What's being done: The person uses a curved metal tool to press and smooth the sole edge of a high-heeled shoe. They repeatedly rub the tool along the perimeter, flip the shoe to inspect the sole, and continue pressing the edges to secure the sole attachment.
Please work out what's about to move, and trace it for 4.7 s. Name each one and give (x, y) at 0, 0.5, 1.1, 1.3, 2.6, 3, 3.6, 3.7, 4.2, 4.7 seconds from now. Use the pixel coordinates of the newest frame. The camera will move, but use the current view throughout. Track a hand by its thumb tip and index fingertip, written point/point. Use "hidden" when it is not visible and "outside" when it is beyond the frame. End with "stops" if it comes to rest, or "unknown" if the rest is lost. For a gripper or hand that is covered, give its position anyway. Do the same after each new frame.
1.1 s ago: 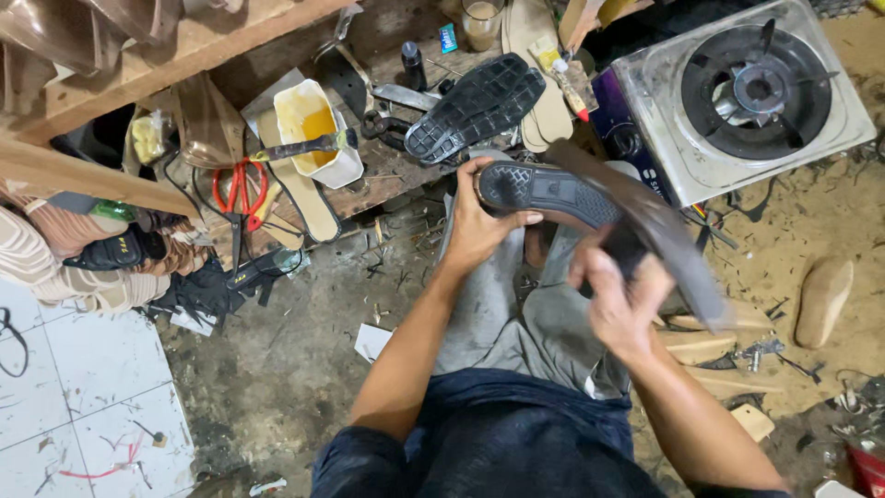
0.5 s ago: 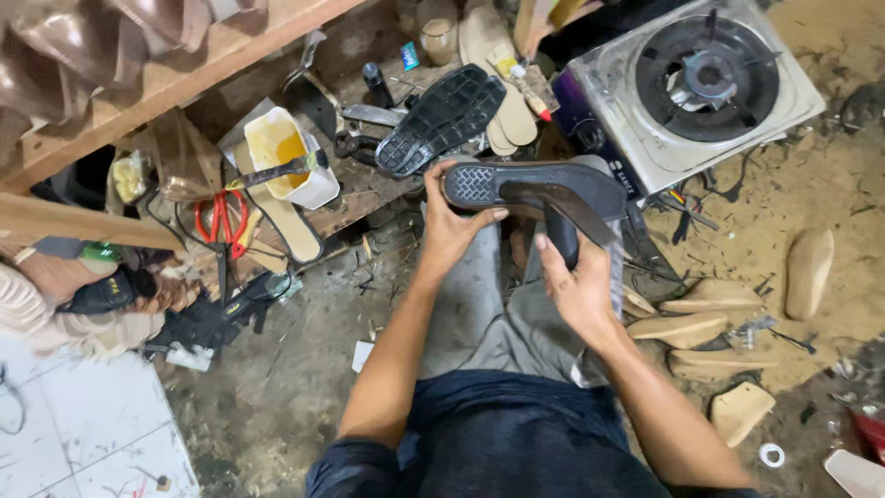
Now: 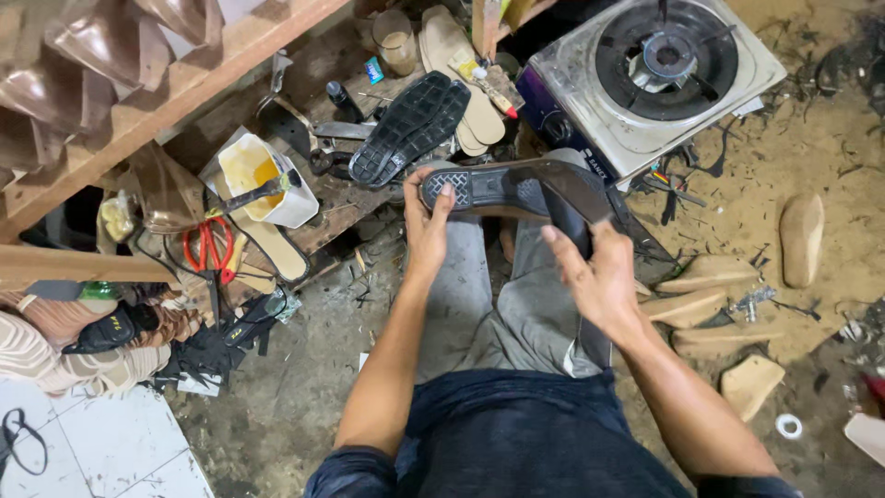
bronze shoe with black sole on a wooden last: (506, 187) (512, 193) (509, 194) (509, 193) (521, 194) (527, 189) (518, 190) (519, 188) (518, 185) (511, 213)
curved metal hammer with black handle: (570, 208) (633, 273) (605, 247) (572, 235) (747, 194) (520, 227) (583, 245) (640, 314) (549, 238) (596, 408)
left hand: (447, 186)/(434, 168) (449, 191)/(437, 171) (445, 192)/(433, 172) (443, 194)/(431, 173) (484, 219)/(449, 164) (488, 214)/(447, 161) (486, 213)/(445, 163) (486, 214)/(444, 164) (484, 213)/(441, 162) (464, 253)/(442, 212)
right hand: (549, 234)/(563, 241) (588, 258)/(579, 258) (573, 247)/(570, 260) (560, 260)/(564, 256) (717, 243)/(709, 247) (491, 238)/(504, 222) (529, 253)/(532, 254) (539, 272)/(539, 263) (531, 247)/(531, 240) (612, 359)/(623, 349)

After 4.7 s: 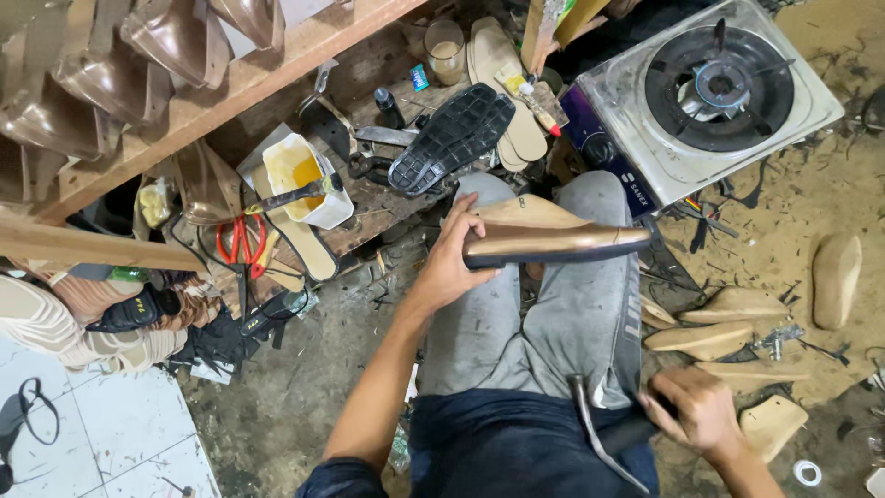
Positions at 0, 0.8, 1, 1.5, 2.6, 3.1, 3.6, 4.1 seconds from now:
bronze shoe with black sole on a wooden last: (550, 235) (541, 253) (543, 254) (572, 236) (597, 237) (651, 272) (645, 269) (554, 261)
left hand: (498, 271)/(481, 229) (559, 297)/(534, 212) (561, 298)/(537, 211) (565, 300)/(544, 216) (534, 291)/(516, 236) (683, 371)/(692, 311) (679, 367)/(685, 319) (445, 200)/(489, 174)
right hand: (639, 391)/(652, 382) (536, 320)/(568, 240) (540, 320)/(574, 242) (580, 278)/(615, 222) (682, 222)/(650, 202) (656, 206)/(615, 204) (648, 209)/(607, 204) (612, 330)/(605, 272)

